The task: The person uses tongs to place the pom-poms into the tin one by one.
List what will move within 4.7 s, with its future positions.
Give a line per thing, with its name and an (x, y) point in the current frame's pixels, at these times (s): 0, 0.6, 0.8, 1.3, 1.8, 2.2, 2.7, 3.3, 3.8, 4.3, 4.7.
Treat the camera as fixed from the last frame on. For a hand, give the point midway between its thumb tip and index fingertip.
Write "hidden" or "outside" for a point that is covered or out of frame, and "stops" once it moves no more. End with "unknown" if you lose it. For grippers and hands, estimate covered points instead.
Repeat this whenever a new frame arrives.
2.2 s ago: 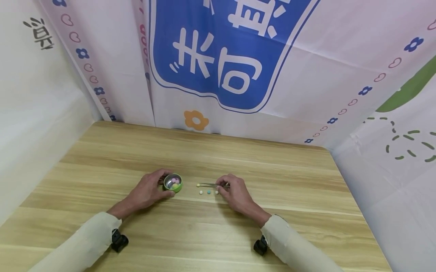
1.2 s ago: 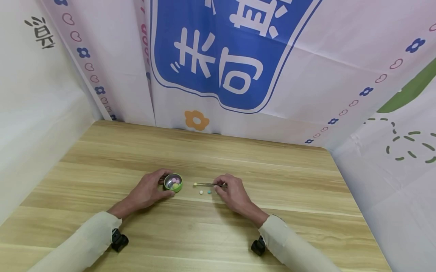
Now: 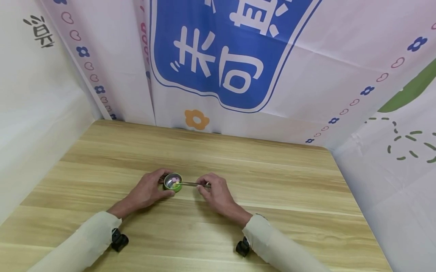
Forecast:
metal tweezers: (195, 184) (193, 185) (194, 185) (199, 184) (209, 183) (220, 183) (228, 185) (231, 188) (230, 188) (225, 187) (220, 186)
light blue pom-pom: hidden hidden hidden hidden hidden (217, 186) (217, 186) (217, 186) (216, 186) (211, 185) (205, 184)
right hand: (191, 186) (190, 186) (191, 186) (195, 186) (206, 185) (216, 185) (225, 186) (227, 189) (227, 190) (222, 189) (216, 188)

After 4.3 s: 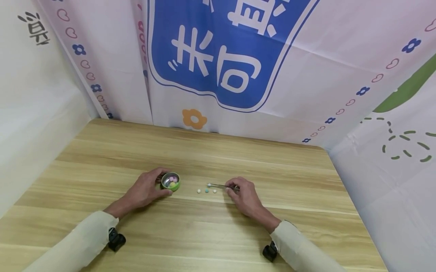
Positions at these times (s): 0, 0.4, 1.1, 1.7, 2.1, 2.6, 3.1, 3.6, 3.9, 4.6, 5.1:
metal tweezers: (223, 186) (218, 185) (202, 183) (195, 182) (192, 181) (188, 183) (191, 182) (202, 182) (209, 182) (217, 185) (219, 189)
light blue pom-pom: (208, 184) (203, 184) (187, 181) (179, 181) (176, 180) (173, 181) hidden hidden hidden hidden hidden
right hand: (220, 188) (214, 187) (199, 185) (192, 184) (189, 183) (186, 184) (188, 184) (198, 183) (205, 184) (214, 187) (215, 190)

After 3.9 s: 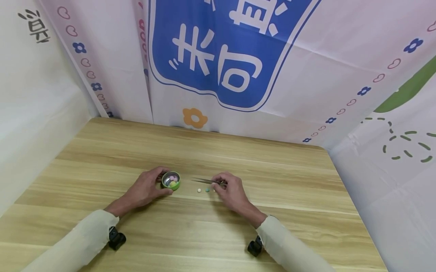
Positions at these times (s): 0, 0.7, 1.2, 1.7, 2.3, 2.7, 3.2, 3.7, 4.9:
metal tweezers: (210, 181) (217, 184) (219, 188) (217, 190) (215, 190) (214, 189) (209, 185) (201, 184) (195, 182)
cream pom-pom: (199, 190) (199, 190) (199, 190) (199, 190) (199, 190) (198, 189) (192, 184) (184, 182) (176, 183)
right hand: (206, 183) (214, 186) (216, 189) (214, 191) (212, 191) (212, 190) (207, 186) (199, 185) (193, 184)

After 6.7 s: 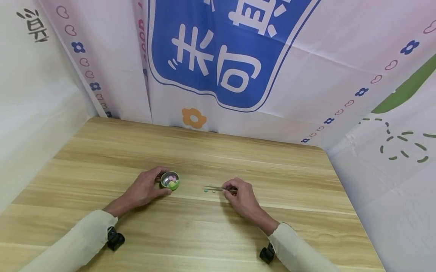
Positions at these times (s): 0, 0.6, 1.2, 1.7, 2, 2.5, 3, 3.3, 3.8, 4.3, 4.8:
metal tweezers: (221, 189) (221, 191) (220, 189) (212, 184) (205, 182) (197, 179) (192, 180) (193, 181) (201, 182) (211, 184) (219, 187)
teal pom-pom: (206, 190) (206, 191) (205, 188) (197, 182) (189, 181) (181, 178) (177, 180) stops
right hand: (217, 190) (218, 192) (217, 190) (208, 185) (202, 183) (194, 181) (190, 181) (191, 181) (199, 183) (208, 185) (216, 188)

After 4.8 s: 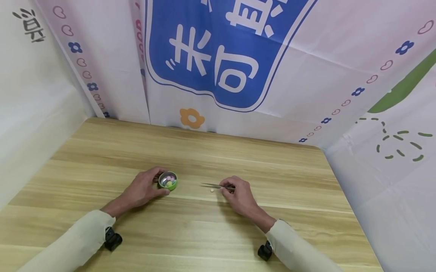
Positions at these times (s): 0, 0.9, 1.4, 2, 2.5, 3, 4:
metal tweezers: (217, 187) (223, 192) (224, 192) (212, 185) (202, 182) (194, 179) (187, 181)
white pom-pom: (212, 190) (212, 190) (212, 191) (199, 184) (189, 181) (181, 178) (174, 179)
right hand: (214, 188) (221, 193) (221, 194) (209, 186) (199, 183) (191, 180) (185, 182)

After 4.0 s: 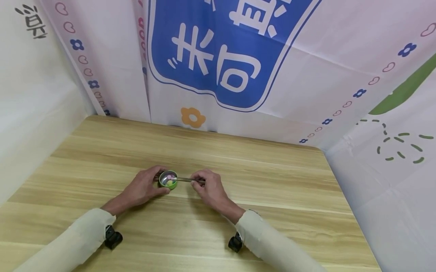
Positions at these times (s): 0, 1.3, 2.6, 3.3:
metal tweezers: (188, 180) (203, 177) (210, 173) (211, 173)
right hand: (185, 181) (200, 177) (209, 174) (208, 175)

